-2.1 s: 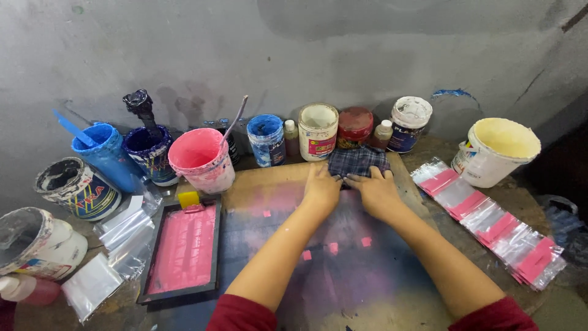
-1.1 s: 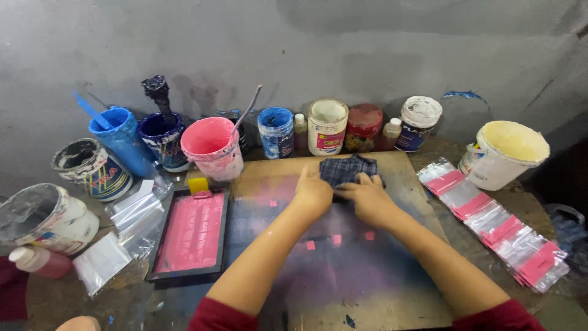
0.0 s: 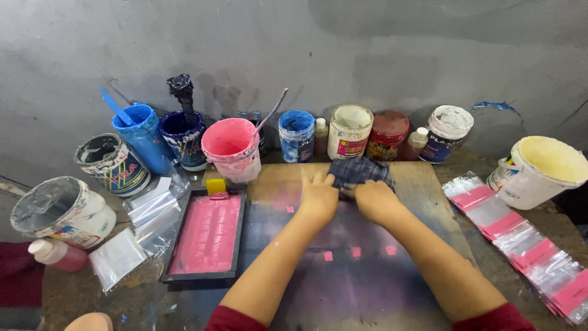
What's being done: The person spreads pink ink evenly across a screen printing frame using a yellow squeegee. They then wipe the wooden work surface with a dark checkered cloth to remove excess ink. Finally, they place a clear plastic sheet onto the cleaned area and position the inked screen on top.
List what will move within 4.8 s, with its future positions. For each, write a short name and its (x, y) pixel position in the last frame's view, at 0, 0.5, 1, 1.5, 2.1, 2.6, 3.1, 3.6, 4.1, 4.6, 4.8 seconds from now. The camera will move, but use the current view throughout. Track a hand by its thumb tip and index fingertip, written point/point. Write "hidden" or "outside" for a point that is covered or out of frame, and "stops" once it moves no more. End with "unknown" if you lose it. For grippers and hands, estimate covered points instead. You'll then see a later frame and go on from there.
dark checkered cloth: (359, 175) (360, 187) (342, 193) (342, 186) (338, 192) (341, 192) (334, 189) (306, 186) (304, 195) (302, 181) (302, 198)
left hand: (330, 199)/(333, 196) (330, 204)/(339, 204) (312, 209)/(314, 204) (306, 204)/(312, 198) (309, 207)/(312, 203) (316, 209)/(316, 201) (307, 209)/(309, 203) (281, 204)/(275, 203) (278, 218)/(279, 216) (276, 202)/(274, 200) (277, 224)/(278, 220)
right hand: (361, 196)/(360, 200) (366, 214)/(362, 210) (350, 229)/(329, 224) (348, 214)/(331, 212) (347, 220)/(330, 218) (353, 222)/(337, 223) (340, 214)/(323, 217) (311, 211)/(290, 205) (302, 226)/(291, 220) (304, 206)/(289, 201) (308, 229)/(292, 229)

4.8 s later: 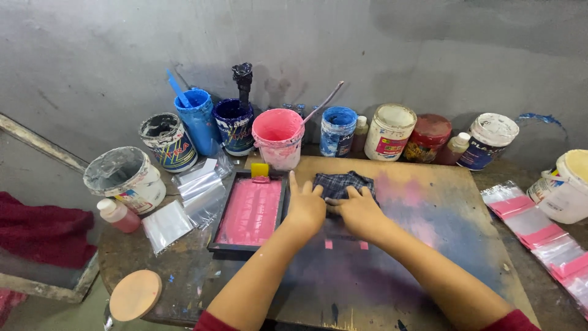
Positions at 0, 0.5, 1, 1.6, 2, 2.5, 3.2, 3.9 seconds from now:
dark checkered cloth: (343, 188) (340, 185) (349, 222) (350, 221) (344, 202) (344, 210) (351, 202) (373, 216)
left hand: (316, 210)/(316, 207) (313, 206)/(315, 204) (318, 243)/(315, 245) (323, 248)/(321, 239) (321, 223)/(318, 212) (316, 228)/(315, 219) (327, 228)/(327, 208) (355, 241)/(361, 224)
right hand: (347, 217)/(330, 215) (350, 218)/(330, 213) (361, 257)/(325, 246) (354, 253)/(333, 263) (351, 229)/(329, 229) (345, 236)/(325, 235) (355, 229)/(334, 231) (393, 237)/(372, 246)

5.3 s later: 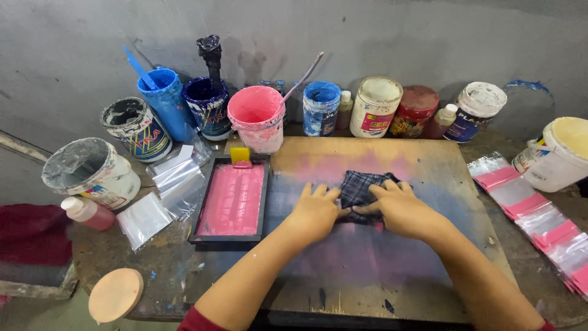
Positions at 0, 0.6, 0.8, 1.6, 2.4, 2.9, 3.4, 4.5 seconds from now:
dark checkered cloth: (367, 193) (367, 196) (366, 212) (388, 208) (387, 191) (399, 211) (390, 189) (425, 215)
left hand: (330, 218)/(339, 217) (327, 217)/(335, 219) (333, 227)/(347, 237) (360, 227)/(362, 225) (388, 215)/(379, 204) (382, 228)/(380, 217) (379, 205)/(379, 195) (410, 232)/(406, 223)
right hand: (382, 214)/(361, 218) (382, 227)/(360, 222) (387, 225)/(369, 240) (397, 225)/(391, 222) (399, 212)/(392, 192) (402, 227)/(396, 215) (390, 201)/(388, 193) (427, 224)/(425, 219)

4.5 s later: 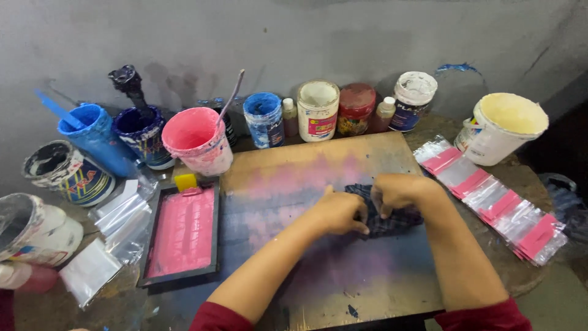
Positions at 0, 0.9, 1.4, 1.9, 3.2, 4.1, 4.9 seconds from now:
dark checkered cloth: (379, 211) (386, 214) (371, 199) (370, 180) (324, 187) (363, 198) (358, 172)
left hand: (367, 230)/(363, 222) (373, 233)/(365, 224) (362, 218)/(357, 213) (364, 199)/(359, 192) (299, 191)/(299, 189) (292, 210)/(287, 194) (299, 216)/(294, 201)
right hand: (382, 219)/(380, 214) (387, 218)/(384, 215) (374, 205)/(370, 199) (373, 181)/(374, 176) (319, 211)/(319, 199) (363, 207)/(355, 200) (350, 187)/(346, 169)

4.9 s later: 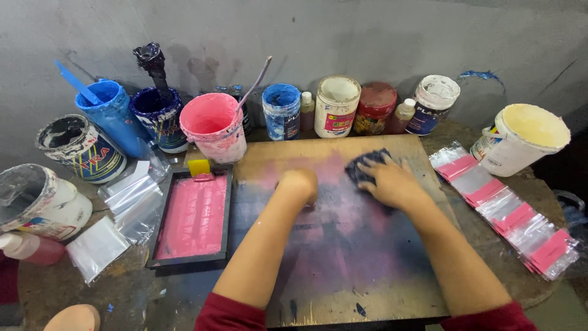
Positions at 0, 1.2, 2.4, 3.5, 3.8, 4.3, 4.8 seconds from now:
dark checkered cloth: (371, 171) (385, 165) (280, 177) (328, 186) (309, 202) stops
left hand: (308, 210)/(304, 195) (330, 219)/(306, 186) (249, 169)/(251, 156) (251, 189)/(256, 190) (254, 191)/(258, 193) (264, 193)/(262, 196) (262, 192)/(264, 197)
right hand: (361, 185)/(358, 167) (378, 177)/(371, 170) (256, 202)/(253, 191) (307, 196)/(307, 188) (291, 225)/(283, 207) stops

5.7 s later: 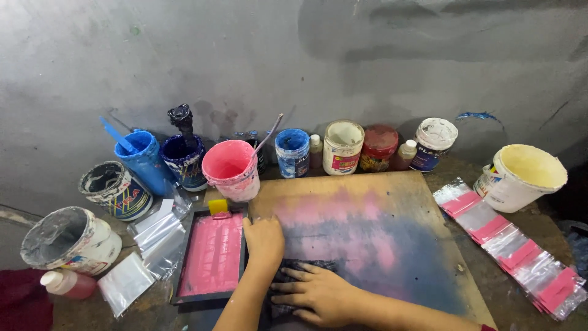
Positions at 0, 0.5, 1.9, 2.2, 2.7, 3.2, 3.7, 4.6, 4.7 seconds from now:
dark checkered cloth: (303, 285) (389, 191) (384, 204) (400, 265) (382, 220) (334, 260) (287, 203) (316, 233) (323, 207)
left hand: (270, 229)/(274, 228) (275, 229)/(274, 225) (330, 255)/(317, 227) (331, 257)/(318, 227) (328, 257)/(318, 227) (293, 240)/(290, 226) (261, 234)/(263, 229) (270, 242)/(279, 225) (270, 241)/(280, 226)
right hand: (297, 313)/(273, 301) (371, 195)/(370, 183) (364, 214)/(363, 197) (382, 288)/(370, 262) (369, 234)/(358, 218) (328, 287)/(306, 278) (273, 219)/(267, 212) (308, 252)/(292, 240) (311, 221)/(301, 208)

